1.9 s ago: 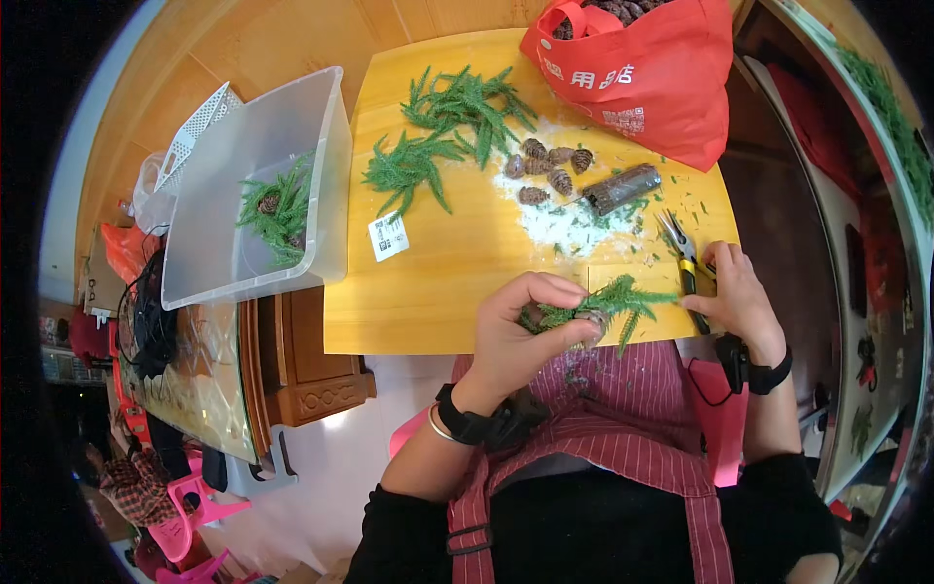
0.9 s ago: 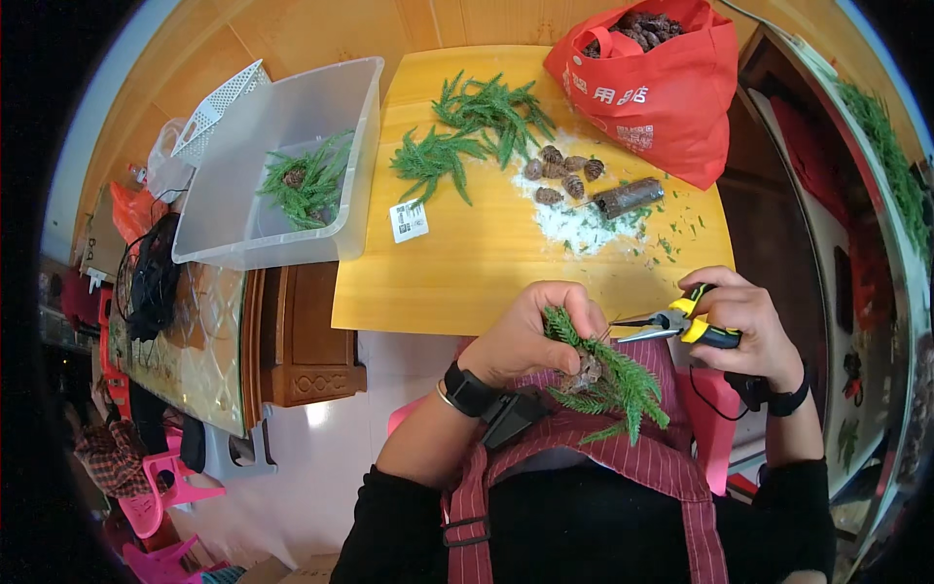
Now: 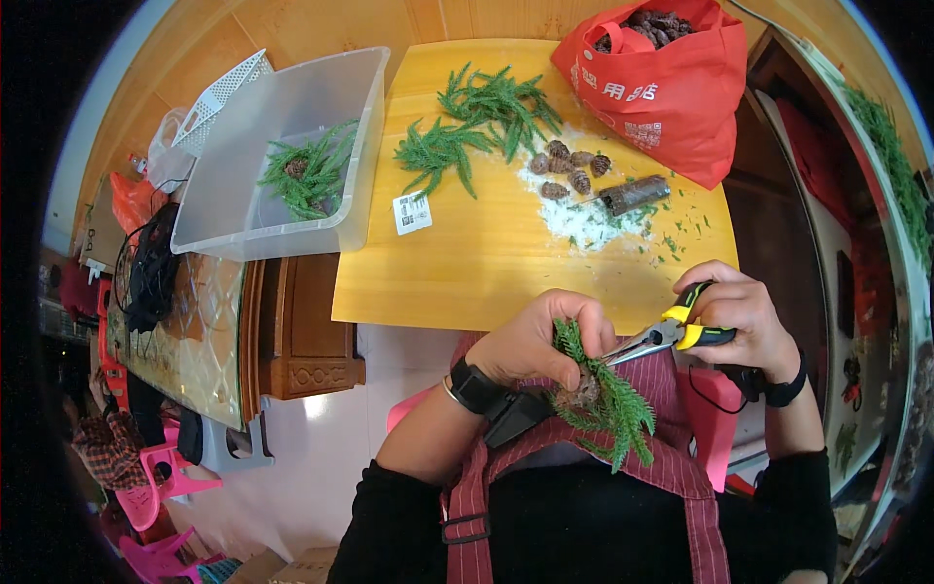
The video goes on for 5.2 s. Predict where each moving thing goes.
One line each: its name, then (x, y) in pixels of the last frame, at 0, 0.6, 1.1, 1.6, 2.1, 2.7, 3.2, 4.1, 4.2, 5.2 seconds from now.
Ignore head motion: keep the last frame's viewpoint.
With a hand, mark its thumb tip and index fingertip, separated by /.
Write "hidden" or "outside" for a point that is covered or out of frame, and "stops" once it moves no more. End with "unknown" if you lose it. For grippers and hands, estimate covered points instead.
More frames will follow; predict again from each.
yellow and black needle-nose pliers: (676, 330) (675, 326) (679, 300) (689, 311) (680, 319) (694, 294) (678, 312) (676, 314) (677, 314) (675, 293)
small evergreen wreath with pine cone: (598, 393) (599, 381) (592, 292) (614, 358) (606, 367) (608, 336) (608, 360) (613, 369) (613, 370) (598, 288)
left hand: (570, 390)/(587, 354) (574, 381)/(580, 344) (600, 305)/(585, 284) (600, 361)/(591, 322) (587, 365)/(587, 326) (602, 333)/(590, 302) (598, 350)/(592, 316) (602, 352)/(597, 318) (600, 353)/(596, 319) (608, 318)/(597, 294)
right hand: (687, 347)/(703, 334) (688, 345)/(709, 332) (696, 332)/(718, 324) (709, 352)/(713, 325) (692, 347)/(713, 326) (708, 337)/(716, 314) (688, 346)/(696, 324) (688, 350)/(699, 326) (687, 351)/(699, 327) (689, 333)/(710, 326)

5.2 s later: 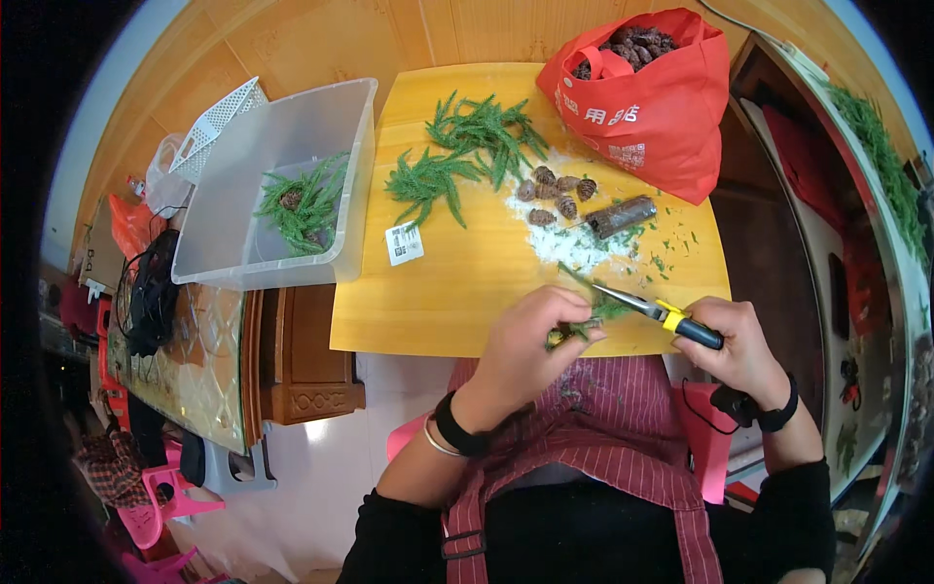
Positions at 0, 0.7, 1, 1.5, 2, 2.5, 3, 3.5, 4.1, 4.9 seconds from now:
yellow and black needle-nose pliers: (664, 314) (665, 328) (669, 320) (670, 327) (670, 319) (671, 329) (671, 338) (675, 338) (681, 322) (686, 313)
small evergreen wreath with pine cone: (585, 315) (594, 382) (594, 332) (600, 385) (596, 323) (601, 386) (598, 390) (597, 391) (605, 370) (595, 322)
left hand: (596, 344)/(585, 321) (580, 358)/(591, 331) (597, 353)/(592, 316) (587, 365)/(599, 335) (592, 344)/(598, 307) (582, 362)/(599, 334) (577, 367)/(595, 340) (577, 368)/(594, 342) (593, 360)/(603, 328) (597, 341)/(599, 309)
right hand: (679, 352)/(699, 344) (677, 363)/(684, 342) (678, 355)/(696, 347) (682, 365)/(689, 343) (682, 354)/(697, 342) (681, 365)/(688, 344) (683, 372)/(689, 350) (682, 373)/(695, 351) (684, 360)/(698, 341) (697, 344)/(722, 334)

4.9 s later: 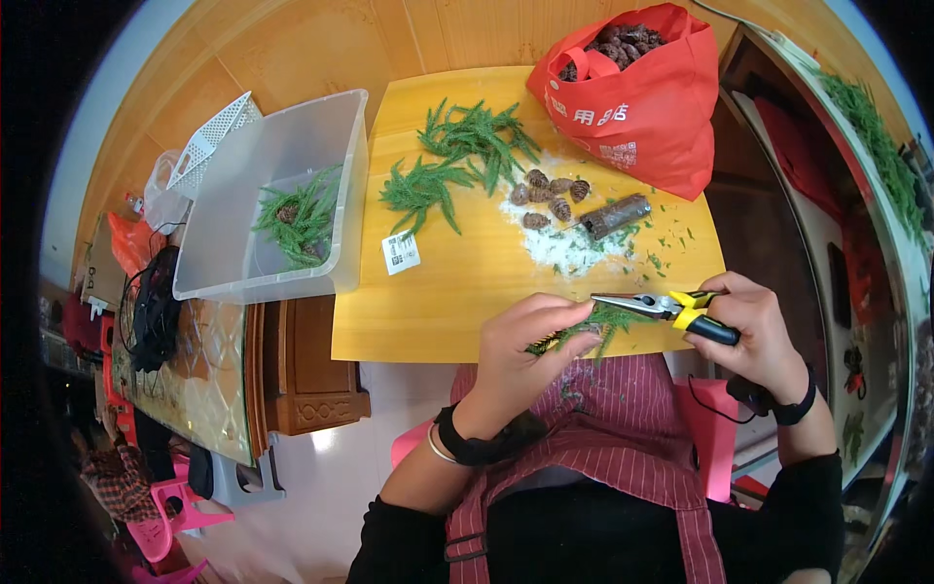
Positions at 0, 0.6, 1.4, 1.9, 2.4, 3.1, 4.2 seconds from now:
yellow and black needle-nose pliers: (679, 310) (679, 313) (678, 321) (691, 352) (669, 325) (669, 321) (663, 328)
small evergreen wreath with pine cone: (587, 324) (579, 323) (583, 331) (593, 348) (568, 327) (574, 339) (576, 339)
left hand: (590, 343)/(590, 310) (580, 339)/(569, 312) (583, 348)/(576, 323) (593, 368)/(592, 348) (574, 343)/(573, 319) (573, 350)/(572, 325) (572, 348)/(564, 333)
right hand: (692, 340)/(716, 330) (689, 358)/(706, 333) (693, 349)/(713, 332) (718, 374)/(719, 365) (706, 371)/(699, 357) (689, 362)/(707, 332) (678, 368)/(696, 342)

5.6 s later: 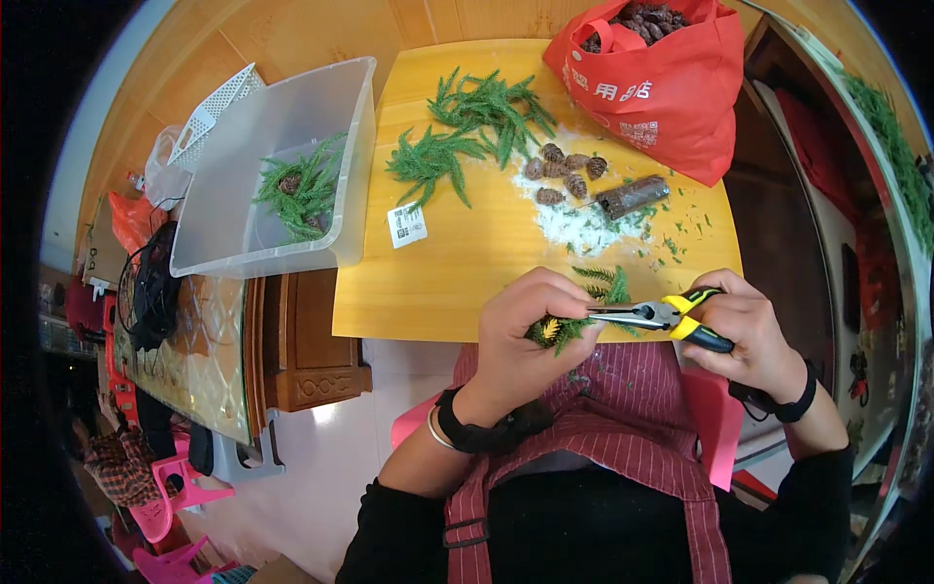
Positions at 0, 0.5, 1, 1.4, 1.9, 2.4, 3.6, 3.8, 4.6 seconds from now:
yellow and black needle-nose pliers: (676, 315) (686, 313) (693, 313) (693, 319) (691, 313) (686, 315) (696, 285) (678, 281) (672, 269)
small evergreen wreath with pine cone: (584, 312) (588, 304) (596, 308) (593, 313) (597, 317) (593, 318) (315, 212) stops
left hand: (591, 326)/(579, 319) (600, 332)/(590, 315) (605, 340)/(596, 321) (605, 343)/(597, 322) (599, 336)/(599, 313) (594, 329)/(593, 313) (552, 234)/(551, 186) (601, 286)/(594, 246) (464, 170)/(457, 156)
right hand: (686, 356)/(699, 333) (690, 356)/(705, 326) (699, 343)/(717, 314) (701, 346)/(726, 325) (698, 353)/(718, 327) (699, 352)/(722, 331) (710, 307)/(719, 293) (702, 316)/(709, 296) (656, 285)/(667, 266)

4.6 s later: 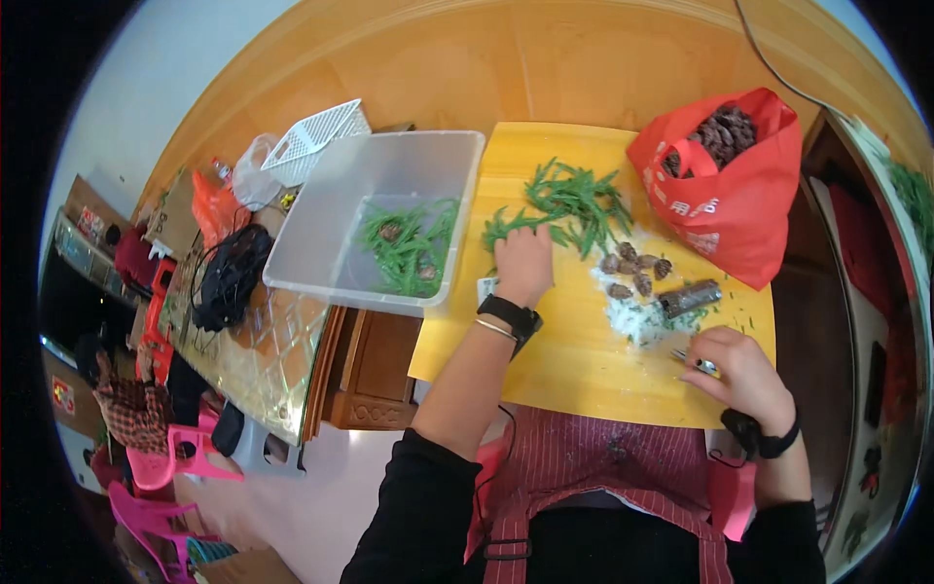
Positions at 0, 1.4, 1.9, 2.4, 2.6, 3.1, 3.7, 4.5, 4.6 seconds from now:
small plain evergreen wreath: (521, 231) (628, 352) (628, 362) (615, 350) (624, 354) (626, 358) (627, 360) (628, 378) (626, 377)
left hand: (545, 252)/(541, 237) (616, 363)/(617, 331) (622, 372)/(621, 344) (615, 348)/(614, 328) (625, 358)/(636, 338) (622, 359)/(625, 343) (627, 366)/(635, 351) (619, 361)/(616, 352) (618, 358)/(613, 352)
right hand: (692, 378)/(703, 363) (655, 352)/(655, 322) (657, 354)/(650, 334) (624, 385)/(651, 318) (624, 382)/(653, 317) (632, 380)/(646, 320) (642, 378)/(647, 324) (638, 410)/(629, 336) (642, 406)/(633, 334)

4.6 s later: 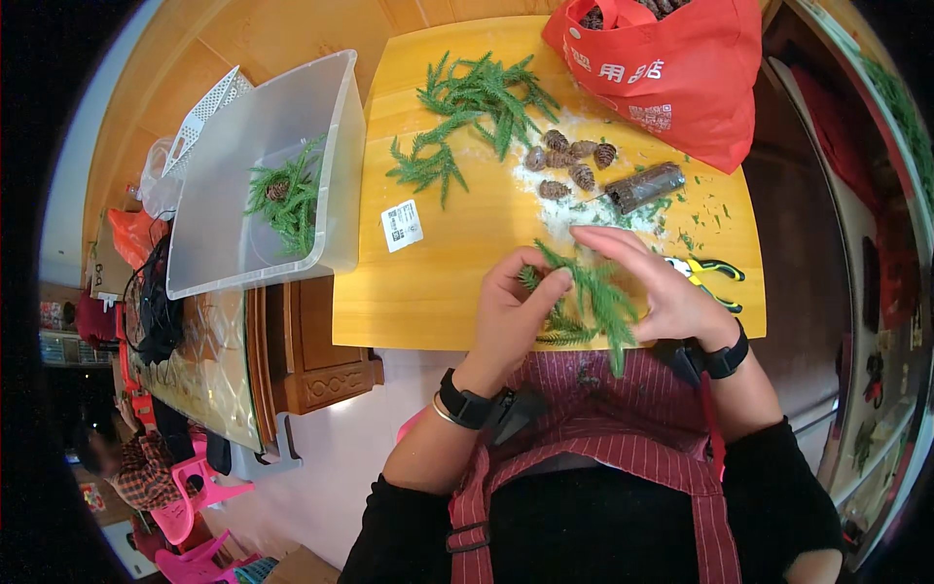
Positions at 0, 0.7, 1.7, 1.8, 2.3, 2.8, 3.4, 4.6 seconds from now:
yellow and black needle-nose pliers: (695, 273) (695, 273) (695, 273) (695, 273) (695, 273) (695, 273) (695, 273) (724, 243)
small plain evergreen wreath: (581, 302) (574, 294) (585, 300) (582, 307) (610, 319) (589, 290) (591, 301) (600, 291)
left hand: (566, 278)/(559, 271) (568, 277)/(556, 269) (571, 293)/(569, 280) (552, 284)/(560, 272) (575, 298)/(579, 273) (579, 291)/(577, 272) (586, 298)/(586, 276) (591, 286)/(595, 268)
right hand: (608, 337)/(580, 244) (585, 332)/(580, 254) (580, 321)/(582, 251) (577, 332)/(578, 253) (606, 383)/(576, 254) (609, 291)/(612, 259) (612, 296)/(602, 280) (757, 275)/(750, 272)

